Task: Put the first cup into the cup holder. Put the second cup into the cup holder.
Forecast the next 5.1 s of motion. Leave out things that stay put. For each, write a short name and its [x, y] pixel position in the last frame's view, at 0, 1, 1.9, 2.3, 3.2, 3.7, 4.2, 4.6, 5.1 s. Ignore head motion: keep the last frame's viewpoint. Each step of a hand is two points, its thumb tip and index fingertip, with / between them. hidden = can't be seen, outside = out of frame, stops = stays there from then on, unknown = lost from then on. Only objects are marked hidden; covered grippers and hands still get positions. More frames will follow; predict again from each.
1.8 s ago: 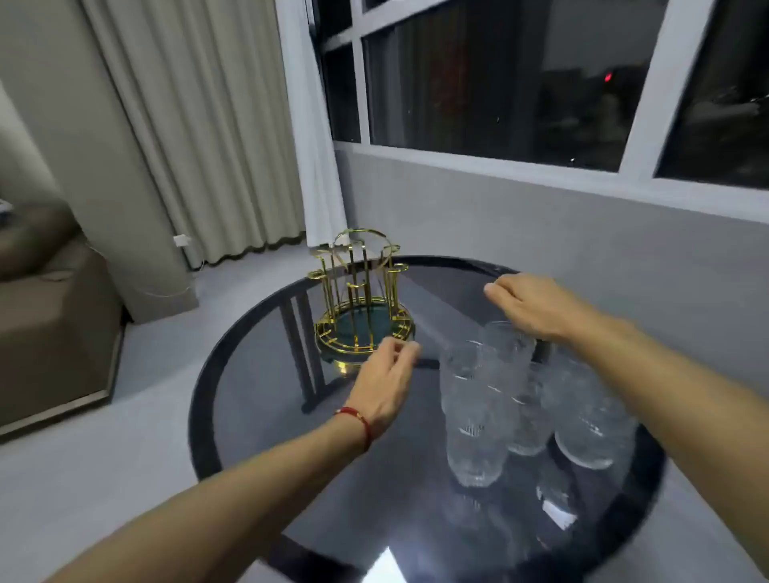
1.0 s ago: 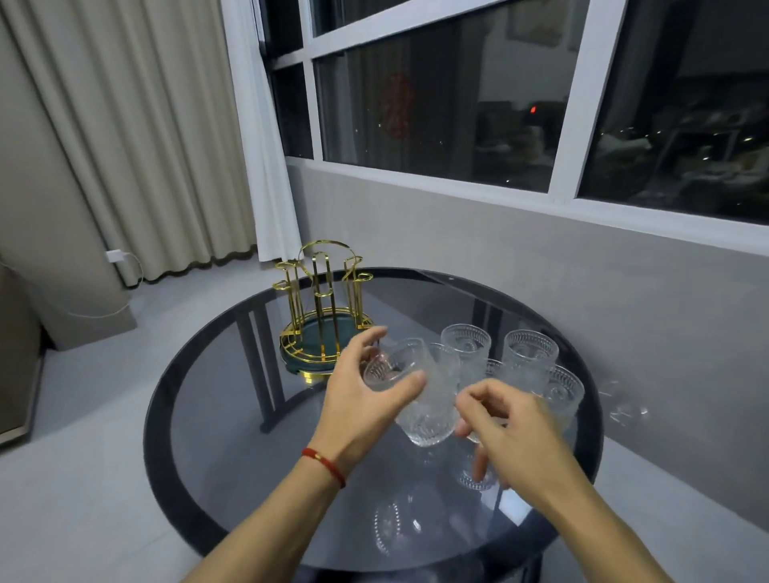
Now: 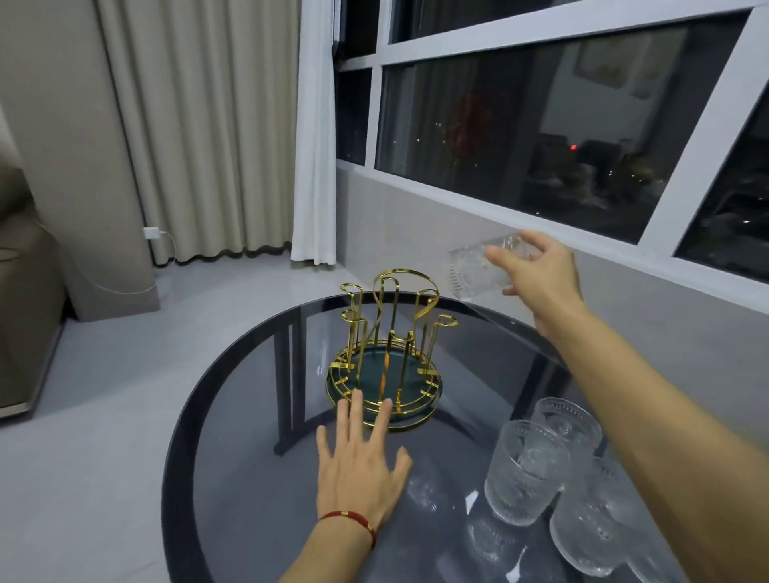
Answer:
clear ribbed glass cup: [487, 268] [386, 304] stops
clear ribbed glass cup: [525, 472] [525, 472] [525, 472] [517, 471] [506, 389] [473, 276] [438, 297] [429, 316] [426, 315]
left hand: [405, 441]/[386, 390] [408, 447]/[388, 391] [501, 493]/[485, 407] [539, 530]/[501, 422] [418, 409]/[394, 381] [417, 449]/[398, 393] stops
right hand: [488, 247]/[516, 230] [386, 283]/[379, 273] [529, 495]/[510, 416] [510, 496]/[500, 417] [503, 379]/[543, 345] [470, 261]/[496, 242] [441, 290]/[446, 262] [434, 316]/[420, 284] [444, 308]/[420, 274]

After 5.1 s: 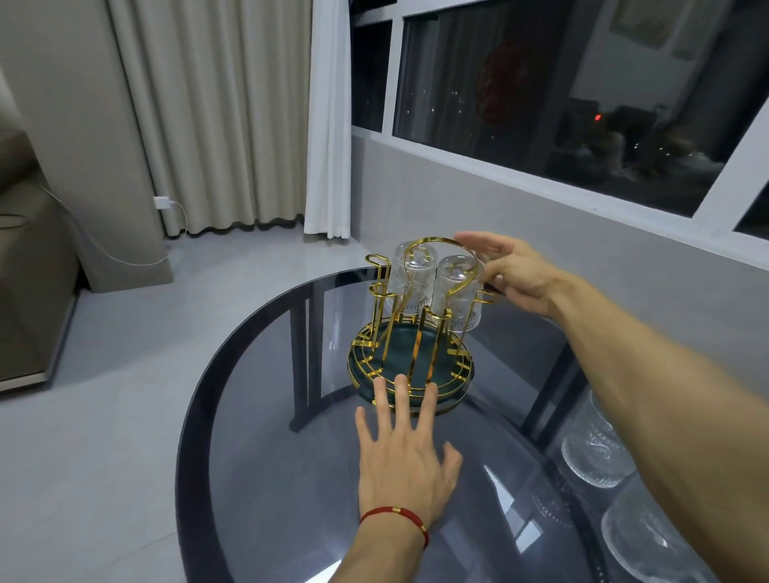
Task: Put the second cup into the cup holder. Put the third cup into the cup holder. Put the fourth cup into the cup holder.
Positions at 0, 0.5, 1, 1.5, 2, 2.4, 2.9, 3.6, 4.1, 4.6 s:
clear ribbed glass cup: [651, 529] [651, 529] [656, 509] [594, 471] [485, 414] [520, 359] [381, 217] [372, 284] stops
left hand: [449, 440]/[430, 379] [461, 446]/[440, 389] outside/[694, 481] [675, 519]/[586, 397] [528, 441]/[460, 379] [438, 421]/[418, 382] [434, 442]/[415, 379] [430, 440]/[414, 379] [427, 442]/[414, 384] [555, 483]/[536, 411]
right hand: [480, 284]/[453, 245] [686, 366]/[655, 340] outside outside [540, 407]/[496, 409] [562, 347]/[549, 303] [370, 175]/[401, 151] [353, 270]/[367, 237] [397, 250]/[390, 234] [662, 496]/[634, 458]

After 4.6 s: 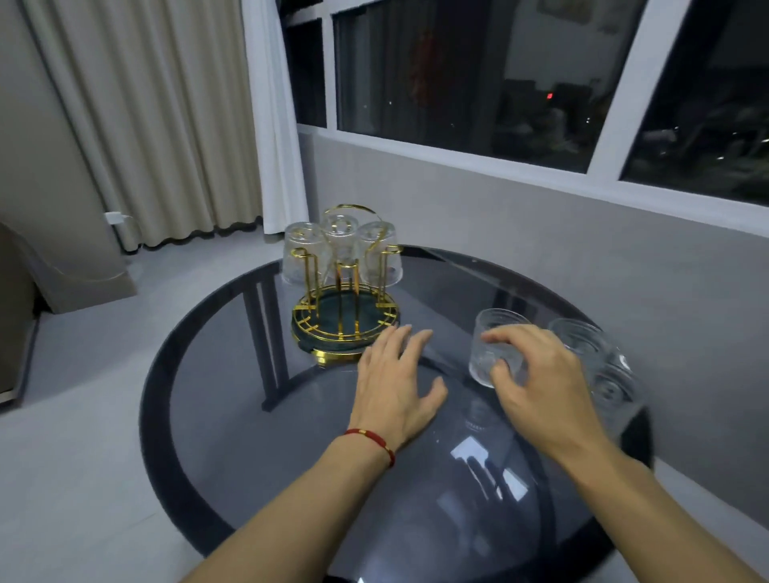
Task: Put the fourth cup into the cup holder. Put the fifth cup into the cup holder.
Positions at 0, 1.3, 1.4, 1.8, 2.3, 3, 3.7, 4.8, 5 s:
clear ribbed glass cup: [612, 400] [473, 371] [451, 360] [410, 320] [413, 242] [377, 274] stops
clear ribbed glass cup: [497, 346] [497, 346] [497, 346] [497, 346] [497, 346] [497, 346] [497, 346] [433, 336] [405, 341]
left hand: [440, 378]/[426, 329] [509, 382]/[447, 319] [478, 356]/[422, 314] [387, 284]/[376, 292] [365, 367]/[344, 327] [365, 368]/[345, 326] [372, 377]/[353, 332] [457, 319]/[412, 305] [411, 318]/[379, 309]
right hand: [503, 366]/[485, 343] [460, 417]/[471, 350] [442, 389]/[448, 341] [421, 309]/[431, 307] [401, 230]/[439, 195] [361, 271]/[380, 223] [434, 330]/[445, 265] [467, 333]/[465, 324] [436, 326]/[410, 331]

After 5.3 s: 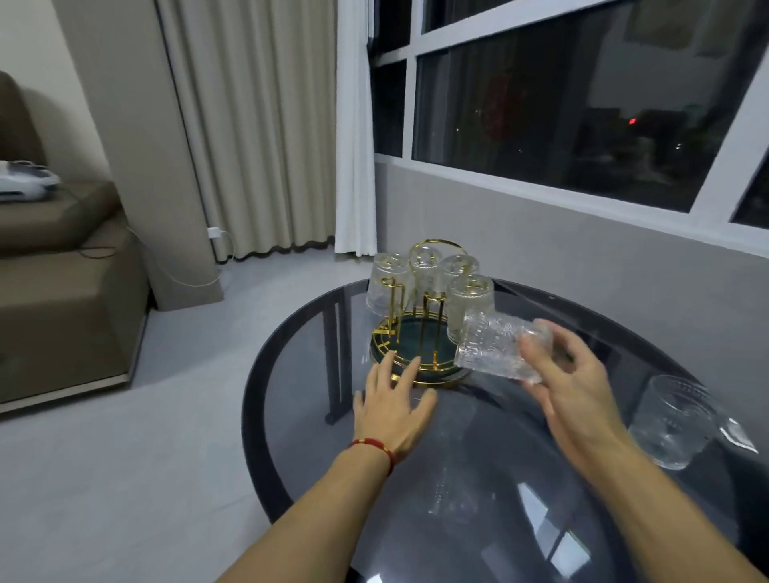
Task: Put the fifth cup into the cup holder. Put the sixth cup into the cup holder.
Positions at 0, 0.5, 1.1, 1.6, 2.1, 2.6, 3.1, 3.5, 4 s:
clear ribbed glass cup: [502, 346] [404, 269] [394, 312] stops
clear ribbed glass cup: [673, 422] [673, 422] [673, 422] [673, 422] [677, 418] [607, 395] [518, 376] [468, 301] [433, 313]
left hand: [430, 384]/[417, 353] [426, 405]/[408, 366] [424, 407]/[408, 368] [424, 407]/[413, 379] [545, 432]/[539, 391] [594, 407]/[540, 364] [491, 349]/[469, 352] [427, 406]/[410, 360] [416, 407]/[401, 382]
right hand: [524, 338]/[530, 320] [394, 253]/[418, 217] [378, 294]/[390, 269] [472, 353]/[465, 326] [635, 426]/[747, 421] [579, 422]/[617, 388] [529, 378]/[538, 363] [458, 293]/[492, 253] [418, 290]/[429, 268]

